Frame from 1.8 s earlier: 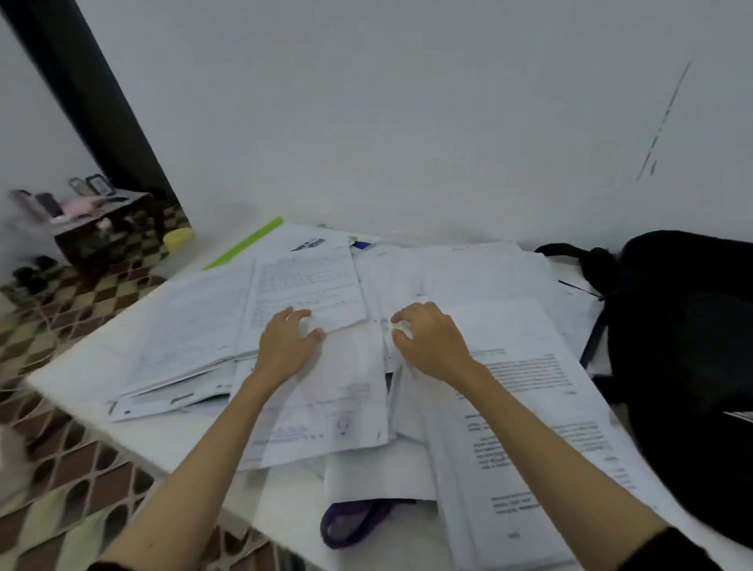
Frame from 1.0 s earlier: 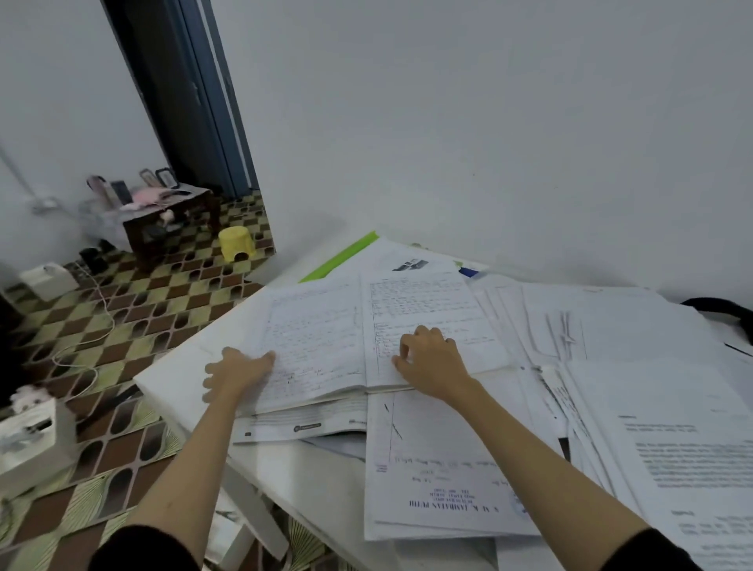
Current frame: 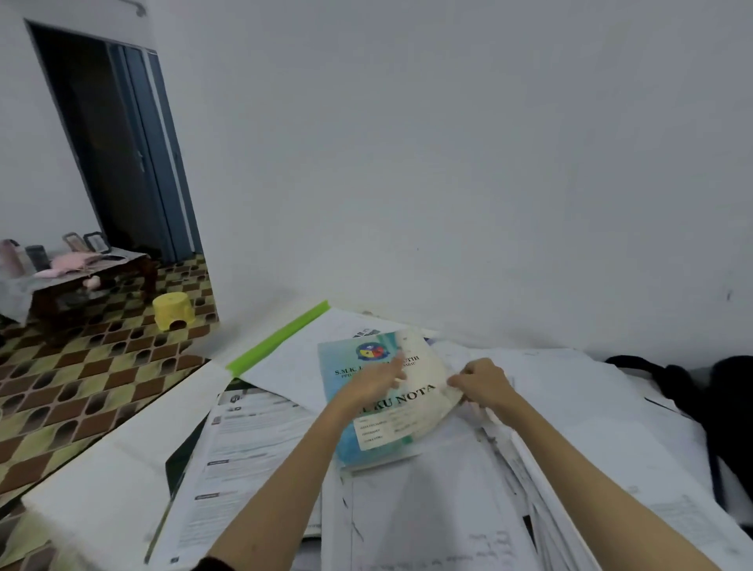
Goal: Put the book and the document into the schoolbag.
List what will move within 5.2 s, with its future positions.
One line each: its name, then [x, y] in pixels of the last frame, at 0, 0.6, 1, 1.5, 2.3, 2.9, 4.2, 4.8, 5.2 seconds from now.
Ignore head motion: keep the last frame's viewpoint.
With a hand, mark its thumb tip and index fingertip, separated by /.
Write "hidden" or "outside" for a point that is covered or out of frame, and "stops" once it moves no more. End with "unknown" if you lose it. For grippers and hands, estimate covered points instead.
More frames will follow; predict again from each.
blue school notebook: [382, 392] [401, 386] [457, 265] [572, 313] [613, 301] [612, 316] outside outside outside
black schoolbag: [730, 424] [730, 424] [730, 424] [730, 424] [730, 424] [730, 424] outside outside outside
left hand: [404, 352]/[409, 379] [361, 349]/[353, 343] [416, 247]/[409, 238] [538, 264]/[527, 264] [556, 305]/[543, 290] [548, 334]/[538, 333] outside outside outside
right hand: [450, 383]/[459, 386] [434, 360]/[455, 370] [508, 255]/[510, 270] [648, 294]/[630, 300] [688, 291]/[665, 317] [662, 334]/[658, 363] outside outside outside

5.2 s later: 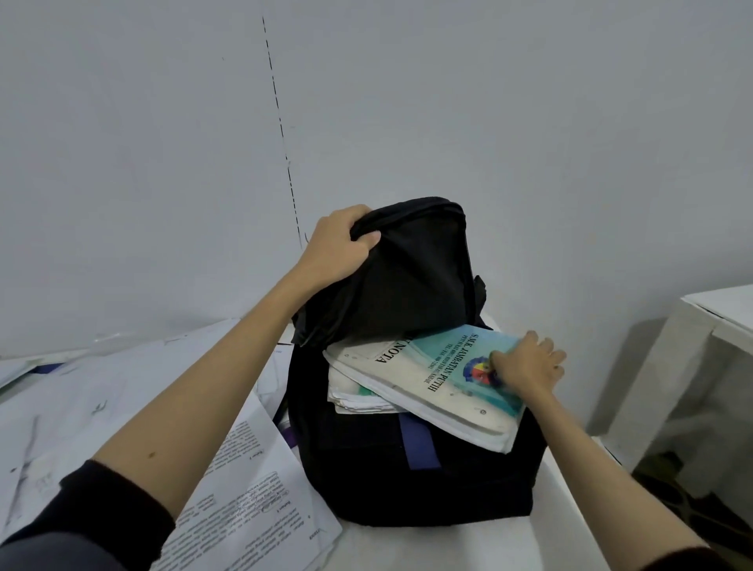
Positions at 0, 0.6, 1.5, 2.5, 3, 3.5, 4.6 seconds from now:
blue school notebook: [435, 377] [417, 372] [402, 352] [401, 364] [448, 373] stops
black schoolbag: [406, 371] [415, 350] [416, 336] [410, 351] [354, 377] stops
stack of letterhead papers: [16, 471] [16, 471] [16, 471] [16, 471] [16, 471] outside outside
left hand: [376, 227]/[382, 225] [389, 179]/[402, 175] [400, 187]/[414, 184] [377, 225]/[386, 221] [303, 346]/[304, 345] outside [10, 390]/[35, 370]
right hand: [496, 356]/[525, 346] [491, 366]/[496, 366] [378, 390]/[363, 363] [421, 401]/[415, 395] [300, 342]/[305, 350] outside/[21, 463] [141, 358]/[148, 354]

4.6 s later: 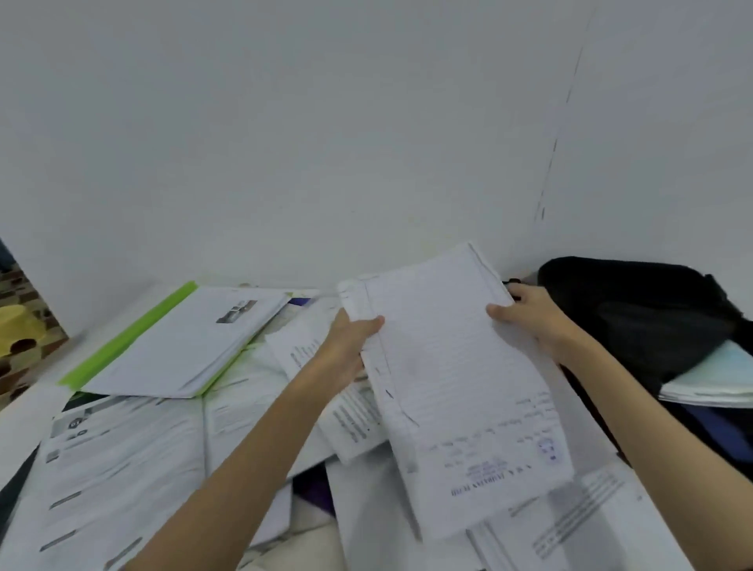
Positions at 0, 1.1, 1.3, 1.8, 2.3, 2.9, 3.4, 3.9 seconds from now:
stack of letterhead papers: [453, 383] [541, 404] [538, 400] [578, 355] [551, 437] [584, 436] [520, 400] [554, 374]
left hand: [385, 318]/[381, 304] [415, 350]/[381, 347] [411, 340]/[399, 358] [412, 379]/[402, 347] [366, 365]/[371, 373] [438, 351]/[429, 320] [420, 349]/[385, 347] [439, 313]/[423, 299]
right hand: [487, 309]/[483, 307] [513, 333]/[514, 332] [522, 354]/[519, 343] [549, 310]/[536, 293] [517, 359]/[514, 356] [535, 360]/[541, 359] [502, 355]/[514, 355] [524, 324]/[526, 307]

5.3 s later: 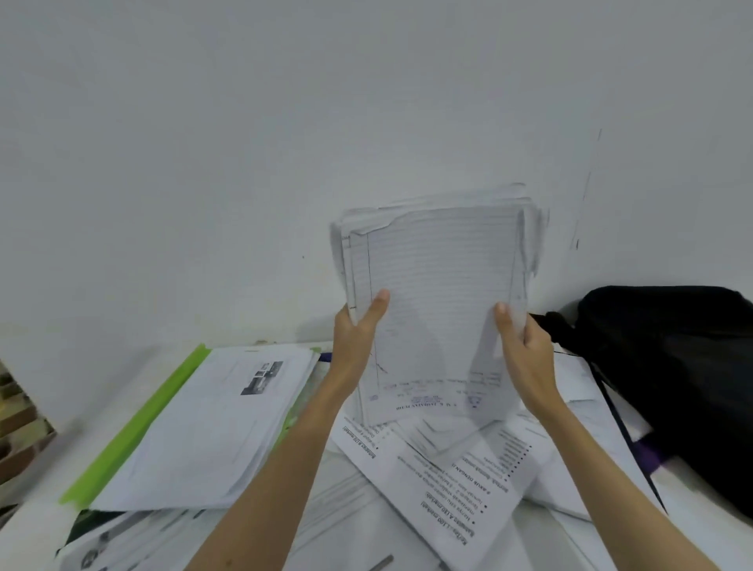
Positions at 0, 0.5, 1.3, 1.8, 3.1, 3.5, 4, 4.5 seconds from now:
stack of letterhead papers: [435, 312] [436, 310] [195, 426] [177, 407] [422, 365] stops
blank lined sheets: hidden hidden [448, 374] [448, 374] [500, 375] [502, 370] [512, 327] [542, 242]
clear folder with green spine: [200, 424] [200, 424] [200, 424] [225, 459] [273, 409] stops
left hand: [386, 282]/[368, 281] [380, 298]/[355, 300] [179, 406]/[165, 415] [181, 390]/[190, 385] [443, 349]/[432, 336] [454, 327]/[428, 334] [461, 299]/[456, 296] [471, 259]/[466, 245]
right hand: [497, 304]/[513, 335] [493, 299]/[497, 335] [289, 392]/[296, 387] [281, 374]/[286, 366] [563, 384]/[582, 405] [552, 360]/[569, 368] [547, 318]/[559, 300] [576, 247]/[599, 226]

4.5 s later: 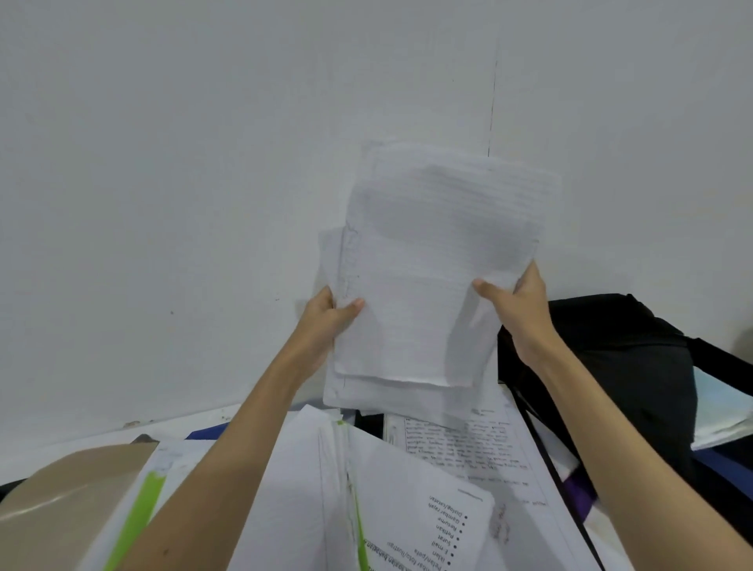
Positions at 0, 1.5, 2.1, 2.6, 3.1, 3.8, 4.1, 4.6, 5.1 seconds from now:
stack of letterhead papers: [282, 506] [282, 506] [282, 506] [282, 506] [282, 506] [282, 506] [282, 506] outside outside
blank lined sheets: [435, 277] [409, 317] [299, 414] outside outside outside outside hidden hidden
bullet-point printed sheet: [418, 506] [418, 506] [418, 506] [418, 506] outside [257, 420] outside outside outside
left hand: [365, 299]/[361, 282] [353, 320]/[340, 309] [220, 380]/[234, 368] outside [349, 560]/[354, 508] [171, 520]/[181, 492] [112, 559]/outside [179, 566]/outside outside
right hand: [476, 276]/[496, 252] [462, 319]/[458, 312] [373, 344]/[372, 355] [339, 465]/[366, 476] [395, 447]/[408, 458] [396, 341]/[384, 317] [332, 533]/[342, 527] outside [319, 554]/[355, 559]

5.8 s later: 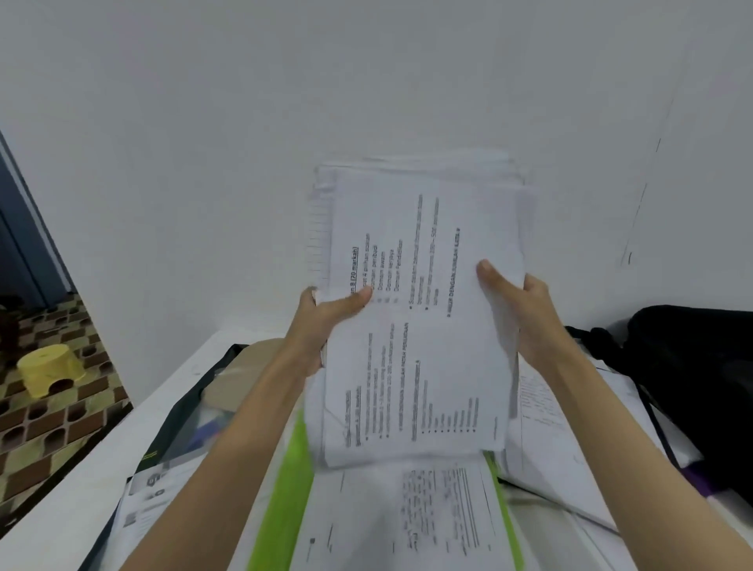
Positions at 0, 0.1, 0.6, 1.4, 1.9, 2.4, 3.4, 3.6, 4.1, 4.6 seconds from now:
stack of letterhead papers: [418, 308] [415, 291] [406, 320] [384, 305] [387, 310] [383, 315] [405, 465] [406, 462] [398, 465] [398, 465]
bullet-point printed sheet: [421, 318] [422, 300] [409, 332] [388, 314] [390, 320] [383, 321] [403, 461] [404, 459] [395, 463] [395, 463]
clear folder with green spine: [388, 512] [388, 512] [388, 512] [388, 512] [388, 512] [388, 512] [388, 512] [388, 512] [388, 512] [285, 479]
left hand: [377, 298]/[347, 285] [375, 296]/[347, 281] [344, 284]/[366, 295] [338, 303]/[340, 299] [343, 316]/[343, 310] [341, 312]/[346, 323] [339, 421]/[331, 439] [337, 425]/[324, 444] [235, 437]/[198, 423] [231, 420]/[241, 413]
right hand: [480, 262]/[469, 266] [478, 256]/[466, 257] [460, 296]/[461, 293] [420, 311]/[427, 316] [418, 318]/[430, 321] [408, 310]/[426, 337] [428, 416]/[465, 422] [427, 416]/[469, 423] [304, 453]/[313, 427] [277, 399]/[288, 408]

